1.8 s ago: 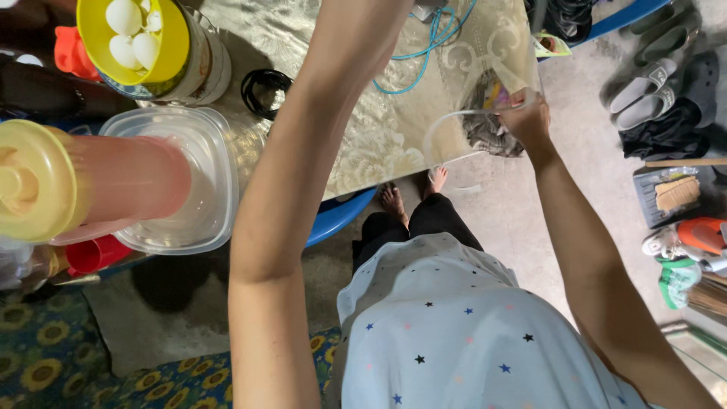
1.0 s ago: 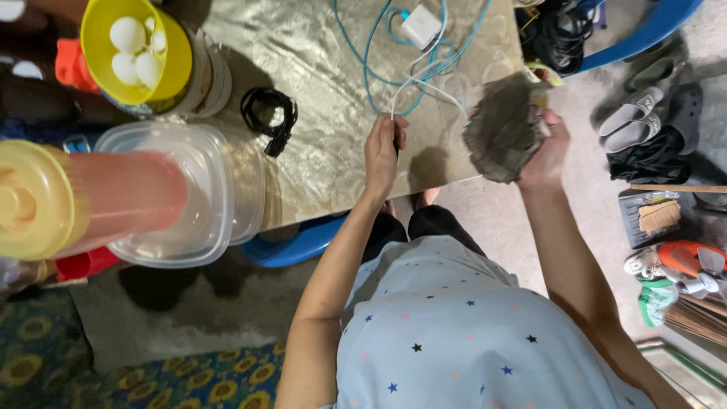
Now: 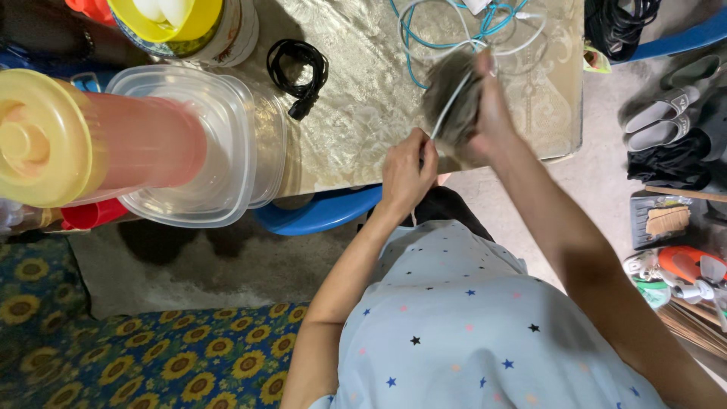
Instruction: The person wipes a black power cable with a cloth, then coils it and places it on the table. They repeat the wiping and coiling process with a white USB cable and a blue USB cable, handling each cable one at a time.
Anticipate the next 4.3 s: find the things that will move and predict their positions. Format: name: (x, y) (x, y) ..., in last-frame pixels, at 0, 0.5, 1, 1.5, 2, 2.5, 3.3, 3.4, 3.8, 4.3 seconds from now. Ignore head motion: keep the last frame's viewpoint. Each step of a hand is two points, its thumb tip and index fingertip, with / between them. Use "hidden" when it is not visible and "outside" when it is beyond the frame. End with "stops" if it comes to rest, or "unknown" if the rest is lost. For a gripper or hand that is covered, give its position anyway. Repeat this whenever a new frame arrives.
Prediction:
gray and multicolored cloth: (454, 100) (493, 70) (458, 91) (442, 111) (502, 54) (488, 60) (407, 115) (436, 105) (444, 122) (455, 110)
white USB cable with black charger: (452, 102) (453, 139) (443, 144) (436, 153) (434, 121) (433, 121) (378, 96) (394, 112) (411, 118) (413, 113)
left hand: (433, 144)/(428, 148) (430, 167)/(427, 172) (431, 166)/(427, 169) (431, 158)/(431, 167) (393, 155)/(390, 156) (398, 138)/(399, 133) (378, 94)/(394, 87) (374, 95)/(384, 98) (396, 106)/(407, 103) (423, 115)/(428, 112)
right hand: (482, 60)/(470, 68) (506, 30)/(485, 46) (472, 52)/(462, 70) (456, 79)/(439, 97) (530, 5)/(510, 39) (514, 27)/(488, 45) (411, 141)/(412, 96) (450, 113)/(446, 107) (448, 106)/(432, 105) (455, 95)/(445, 95)

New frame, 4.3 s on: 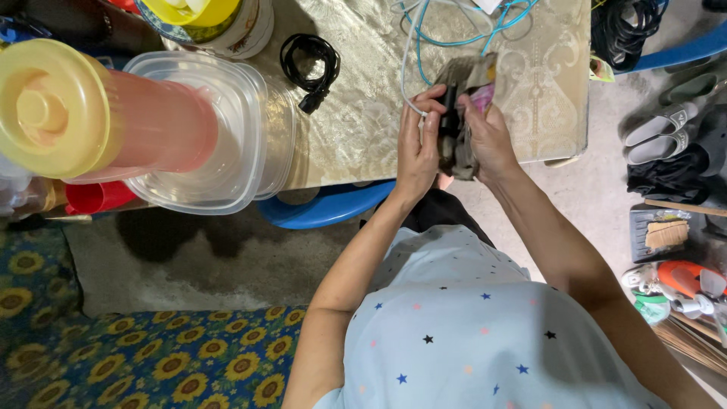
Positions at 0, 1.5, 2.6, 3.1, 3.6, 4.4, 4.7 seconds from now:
gray and multicolored cloth: (467, 109) (463, 104) (452, 102) (502, 65) (479, 79) (514, 80) (488, 91)
white USB cable with black charger: (425, 111) (449, 114) (429, 149) (447, 132) (436, 144) (420, 126) (388, 154)
left hand: (435, 113)/(440, 111) (442, 132)/(438, 133) (427, 150)/(426, 151) (416, 166)/(412, 183) (421, 162)/(419, 177) (383, 131)/(377, 112) (458, 134)/(451, 132)
right hand: (466, 95)/(456, 95) (479, 97)/(467, 99) (465, 82)/(449, 85) (526, 20)/(496, 36) (491, 56)/(473, 69) (527, 57)/(515, 71) (501, 70)/(489, 86)

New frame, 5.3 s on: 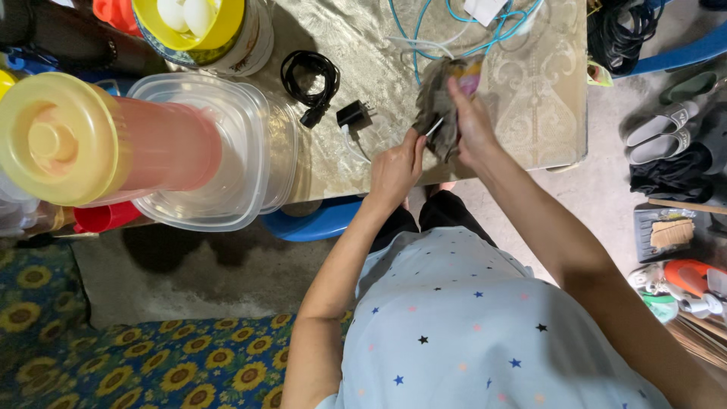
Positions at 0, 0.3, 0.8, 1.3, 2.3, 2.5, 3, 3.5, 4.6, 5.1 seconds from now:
gray and multicolored cloth: (443, 102) (462, 82) (506, 63) (541, 56) (499, 68) (515, 56) (498, 74) (539, 48) (503, 58) (542, 43)
white USB cable with black charger: (429, 132) (426, 143) (441, 132) (466, 129) (459, 140) (464, 136) (460, 141) (455, 145) (416, 131) (480, 150)
left hand: (423, 139)/(416, 140) (414, 154)/(409, 156) (444, 137)/(439, 118) (455, 140)/(449, 142) (454, 152)/(443, 160) (452, 157)/(440, 164) (452, 156)/(441, 161) (435, 164)/(431, 164) (479, 124)/(479, 129) (471, 164)/(466, 169)
right hand: (454, 79)/(444, 84) (475, 48)/(458, 68) (530, 21)/(501, 38) outside/(539, 28) (524, 22)/(495, 55) (549, 4)/(515, 41) (523, 25)/(501, 62) (578, 1)/(545, 41) (549, 21)/(506, 46) outside/(544, 24)

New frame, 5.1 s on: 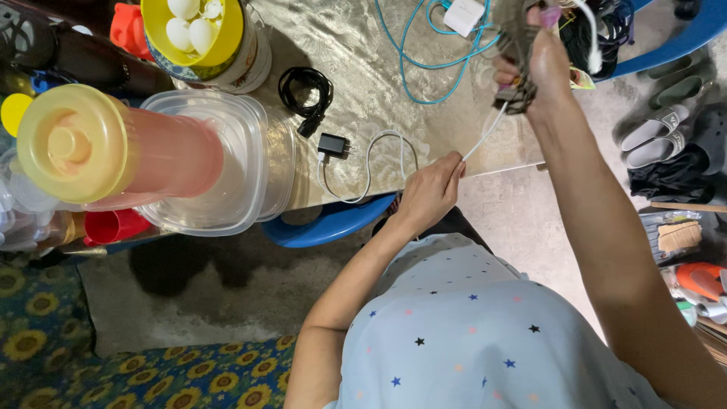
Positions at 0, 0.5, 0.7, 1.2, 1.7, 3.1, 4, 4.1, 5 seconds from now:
gray and multicolored cloth: (519, 55) (579, 38) (583, 39) (473, 99) (469, 137) (493, 111) (401, 151) (401, 162) (453, 132)
white USB cable with black charger: (468, 155) (468, 166) (462, 167) (396, 134) (403, 139) (405, 138) (402, 105) (393, 116) (396, 133)
left hand: (460, 167)/(456, 172) (447, 187)/(442, 191) (441, 186)/(436, 189) (444, 141)/(442, 144) (454, 143)/(448, 146) (442, 142)/(443, 149) unknown
right hand: (540, 5)/(519, 38) outside/(596, 7) outside (513, 60)/(486, 58) (499, 103)/(472, 104) (511, 84)/(488, 85) (408, 157)/(406, 155) (408, 168)/(406, 158) (460, 113)/(452, 114)

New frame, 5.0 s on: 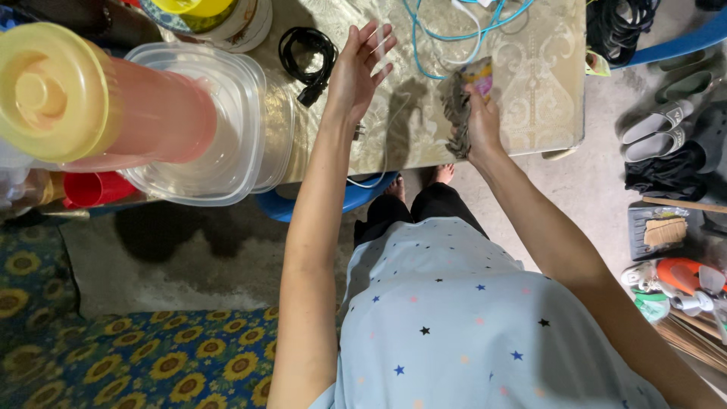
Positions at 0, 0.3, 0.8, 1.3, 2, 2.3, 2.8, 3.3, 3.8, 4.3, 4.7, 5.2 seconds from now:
gray and multicolored cloth: (463, 105) (467, 109) (444, 132) (472, 67) (560, 72) (547, 76) (499, 69) stops
white USB cable with black charger: (400, 102) (410, 106) (417, 117) (449, 130) (436, 69) (412, 58) (421, 71) (427, 80) (381, 34) (399, 74) (385, 82) (384, 72)
left hand: (353, 29)/(377, 22) (398, 140)/(376, 133) (411, 134)/(404, 136) (446, 141)/(434, 145) (411, 76)/(420, 84) (404, 58)/(413, 69) (406, 72)/(408, 74) (409, 119)/(419, 117) (349, 52)/(372, 43) (387, 74)/(414, 81) (349, 82)/(378, 87) (383, 72)/(393, 54)
right hand: (470, 85)/(461, 86) (482, 88)/(469, 86) (459, 110)/(445, 107) (471, 50)/(459, 57) (587, 61)/(573, 51) (559, 62)/(566, 58) (429, 73)/(429, 63) (492, 13)/(500, 14) (427, 109)/(414, 83) (404, 64)/(424, 50) (420, 50)/(418, 52) (392, 116)/(407, 105)

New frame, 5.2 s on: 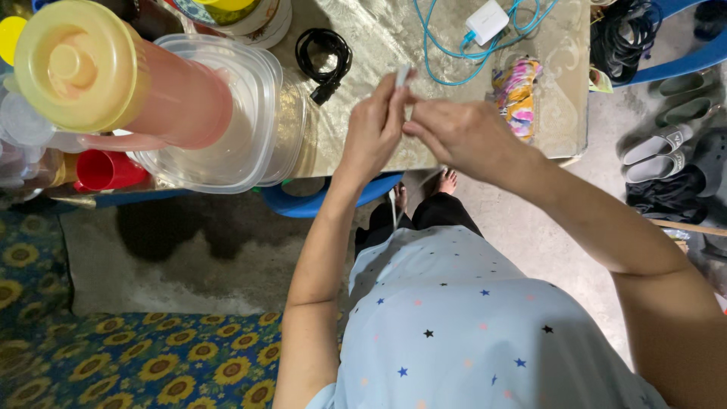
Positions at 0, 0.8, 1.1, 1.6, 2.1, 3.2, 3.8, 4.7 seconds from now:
white USB cable with black charger: (402, 91) (371, 103) (363, 61) (410, 118) (382, 92) (418, 129) (413, 125) (389, 100)
left hand: (401, 91)/(411, 75) (357, 80)/(373, 36) (391, 73)/(371, 38) (414, 126)/(419, 134) (375, 82)/(398, 52) (382, 113)/(408, 127) (371, 107)/(404, 122) (398, 108)/(393, 97)
right hand: (408, 131)/(423, 122) (416, 115)/(413, 108) (406, 133)/(409, 129) (429, 115)/(434, 110) (417, 115)/(406, 119) (449, 73)/(441, 76) (433, 106)/(421, 112) (407, 135)/(400, 129)

